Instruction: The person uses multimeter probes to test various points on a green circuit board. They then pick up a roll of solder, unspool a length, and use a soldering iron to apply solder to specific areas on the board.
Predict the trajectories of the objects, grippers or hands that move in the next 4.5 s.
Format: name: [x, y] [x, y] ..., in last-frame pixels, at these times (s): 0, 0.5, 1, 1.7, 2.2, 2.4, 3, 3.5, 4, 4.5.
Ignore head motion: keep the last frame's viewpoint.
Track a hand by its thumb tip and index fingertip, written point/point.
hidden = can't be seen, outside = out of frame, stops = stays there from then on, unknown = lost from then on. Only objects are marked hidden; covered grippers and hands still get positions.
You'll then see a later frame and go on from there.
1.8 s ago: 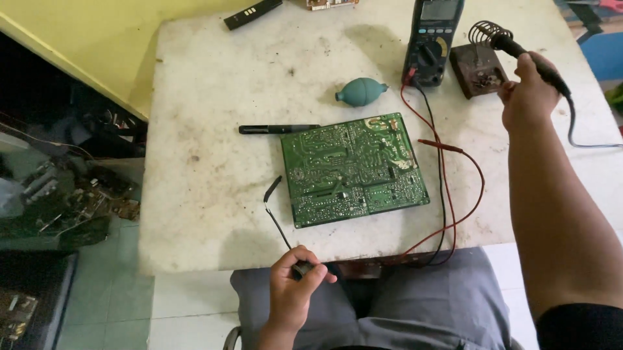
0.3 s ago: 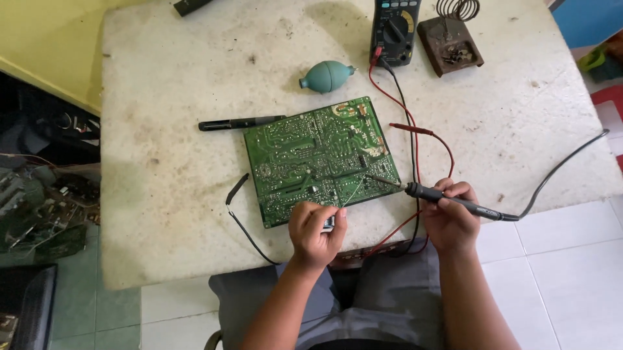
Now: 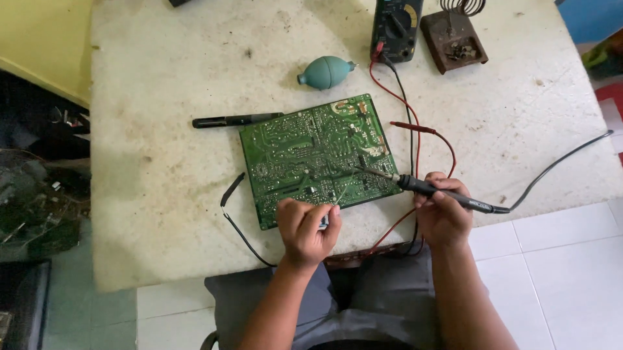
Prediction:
black soldering iron: [433, 192] [441, 193] [435, 189] [433, 187] [432, 186] [432, 186] [432, 186] [436, 186] [439, 203] [445, 202]
left hand: [334, 207]/[330, 208] [331, 202]/[329, 198] [332, 196]/[332, 194] [334, 196]/[334, 195] [335, 195]/[334, 195] [335, 197]/[334, 196] [335, 196]/[334, 196] [334, 198]/[333, 196] [335, 203]/[334, 201] [340, 215]/[339, 211]
right hand: [434, 196]/[438, 188] [433, 191]/[444, 191] [425, 186]/[436, 188] [424, 186]/[436, 187] [422, 184]/[436, 185] [423, 184]/[437, 185] [423, 183]/[437, 185] [434, 189]/[441, 185] [435, 210]/[445, 200] [444, 208]/[456, 201]

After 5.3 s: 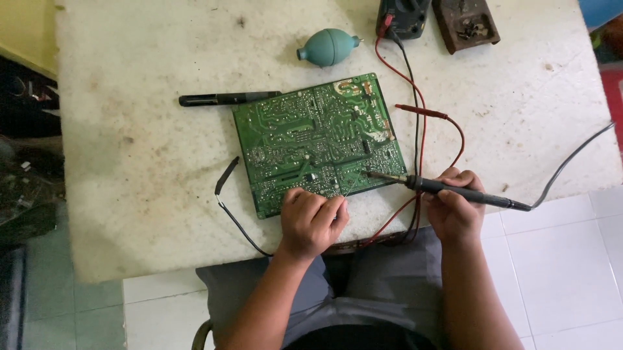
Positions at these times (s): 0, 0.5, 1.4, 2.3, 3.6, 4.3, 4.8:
left hand: [341, 200]/[340, 200] [341, 200]/[340, 199] [341, 200]/[341, 199] [340, 200]/[341, 198] [342, 201]/[340, 199] [341, 215]/[341, 213] [343, 212]/[340, 209]
right hand: [438, 194]/[453, 190] [436, 194]/[452, 190] [436, 192]/[453, 190] [434, 192]/[450, 190] [433, 193]/[451, 190] [460, 203]/[462, 190] [449, 201]/[457, 193]

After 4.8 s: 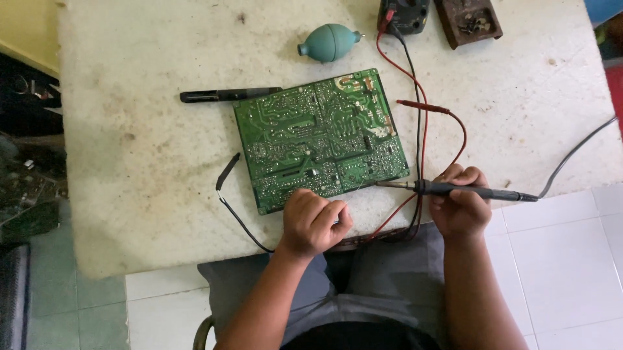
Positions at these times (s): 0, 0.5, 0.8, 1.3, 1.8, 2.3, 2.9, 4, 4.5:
black soldering iron: [456, 191] [452, 189] [452, 189] [451, 188] [451, 188] [450, 188] [464, 186] [466, 171] [464, 170]
left hand: [344, 207]/[341, 205] [344, 205]/[341, 204] [344, 206]/[341, 204] [344, 205]/[340, 204] [343, 205]/[341, 204] [343, 205]/[341, 204] [350, 204]/[348, 198] [367, 153]/[366, 162] [369, 154]/[365, 160]
right hand: [451, 197]/[459, 188] [446, 194]/[456, 187] [443, 193]/[457, 187] [444, 191]/[455, 185] [443, 192]/[455, 187] [442, 192]/[455, 187] [459, 191]/[468, 183] [463, 174]/[469, 170] [461, 173]/[467, 169]

